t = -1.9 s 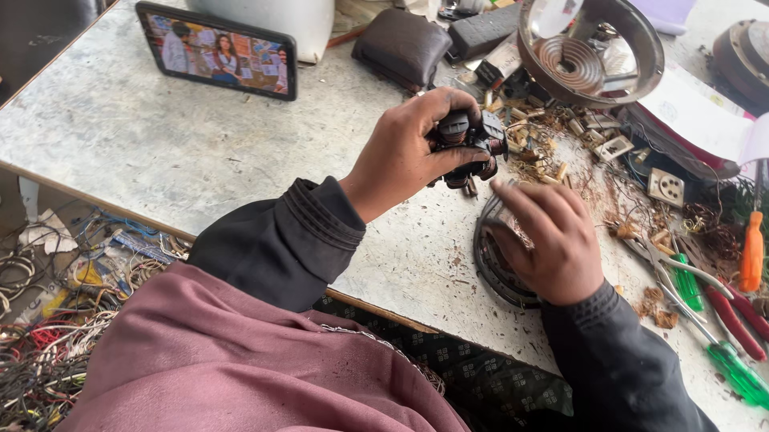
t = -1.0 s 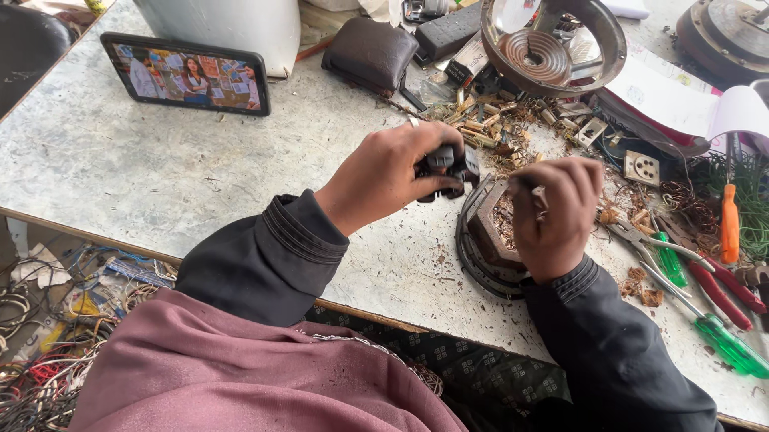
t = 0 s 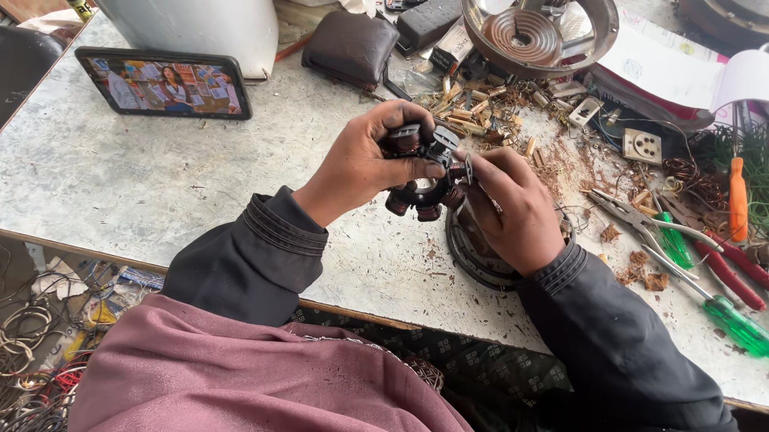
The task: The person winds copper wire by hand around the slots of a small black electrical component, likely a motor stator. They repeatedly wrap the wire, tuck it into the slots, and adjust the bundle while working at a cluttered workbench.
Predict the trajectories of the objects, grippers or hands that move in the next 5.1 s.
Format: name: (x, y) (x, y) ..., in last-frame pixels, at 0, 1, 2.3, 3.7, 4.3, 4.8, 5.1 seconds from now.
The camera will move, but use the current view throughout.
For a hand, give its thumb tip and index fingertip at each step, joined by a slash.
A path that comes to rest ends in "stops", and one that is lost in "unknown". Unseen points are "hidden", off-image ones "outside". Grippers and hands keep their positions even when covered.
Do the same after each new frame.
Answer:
black stator with copper coils: (423, 172) (413, 145) (388, 152) (362, 247) (353, 249) (397, 288) (381, 263)
thin copper wire strand: (460, 162) (465, 155) hidden (399, 237) (407, 239) (409, 232) (410, 228)
left hand: (439, 176)/(431, 135) (429, 154)/(418, 118) (411, 139)/(387, 114) (374, 252)/(352, 230) (369, 253)/(340, 232) (406, 302)/(394, 275) (393, 273)/(372, 248)
right hand: (472, 186)/(466, 151) (489, 176)/(477, 165) (467, 189)/(471, 157) (423, 250)/(406, 236) (444, 245)/(421, 237) (451, 209)/(439, 203) (439, 217)/(403, 202)

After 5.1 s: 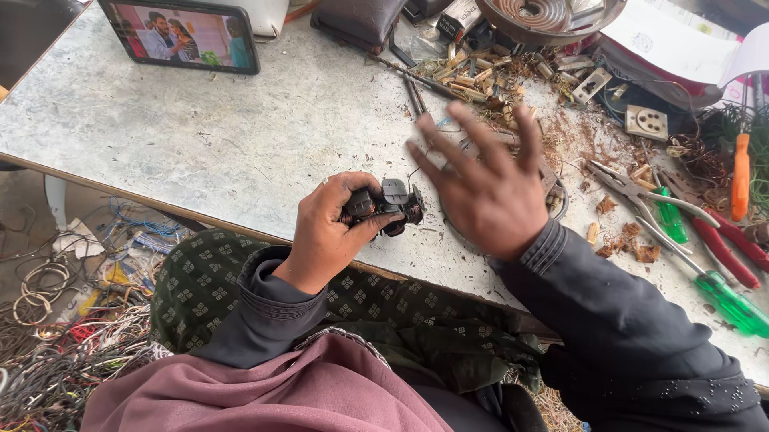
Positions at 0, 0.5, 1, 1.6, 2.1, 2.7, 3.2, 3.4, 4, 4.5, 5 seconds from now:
black stator with copper coils: (384, 206) (371, 191) (348, 189) (362, 201) (382, 214) (364, 195) (388, 220) (381, 215) (370, 205) (368, 215) (371, 208)
thin copper wire strand: (415, 173) (407, 201) (414, 164) (413, 175) (412, 184) (424, 173) (434, 165) (417, 182) (416, 203) (420, 195) (424, 186)
left hand: (396, 217)/(376, 190) (383, 194)/(360, 174) (359, 187)/(332, 169) (384, 204)/(358, 181) (396, 225)/(380, 198) (380, 197)/(357, 175) (404, 234)/(384, 203) (397, 220)/(377, 194) (393, 207)/(372, 182) (381, 216)/(364, 185) (391, 213)/(370, 188)
right hand: (443, 163)/(408, 145) (425, 208)/(414, 193) (439, 173)/(433, 166) (424, 187)/(405, 164) (443, 179)/(426, 170) (429, 212)/(423, 207) (458, 152)/(449, 142) (444, 166)/(413, 147) (436, 204)/(423, 196) (452, 180)/(430, 170) (444, 193)/(437, 180)

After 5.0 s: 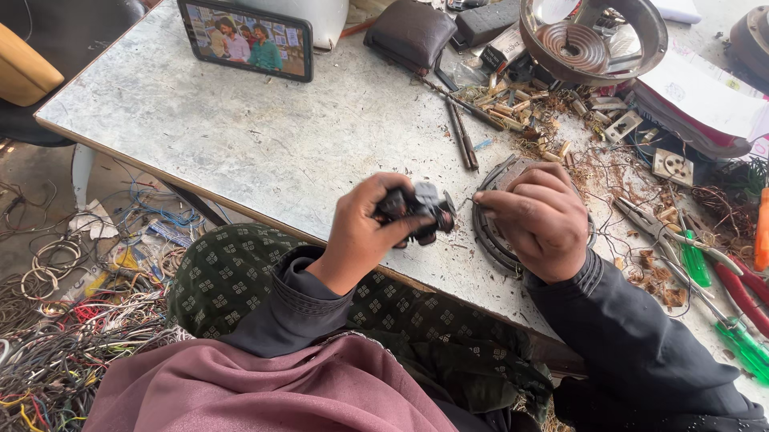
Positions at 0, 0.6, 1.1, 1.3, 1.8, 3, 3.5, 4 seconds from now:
black stator with copper coils: (413, 214) (377, 184) (361, 173) (364, 169) (387, 155) (351, 199) stops
thin copper wire strand: (466, 200) (469, 169) (474, 157) (453, 162) hidden hidden hidden hidden
left hand: (427, 222)/(411, 196) (382, 179)/(360, 161) (361, 158)/(343, 143) (363, 161)/(349, 145) (363, 150)/(364, 137) (224, 267)/(180, 221) (156, 305)/(91, 265) (194, 311)/(162, 281)
right hand: (484, 209)/(480, 196) (514, 167)/(510, 158) (520, 151)/(518, 145) (505, 174)/(496, 147) outside (752, 137)/outside outside outside

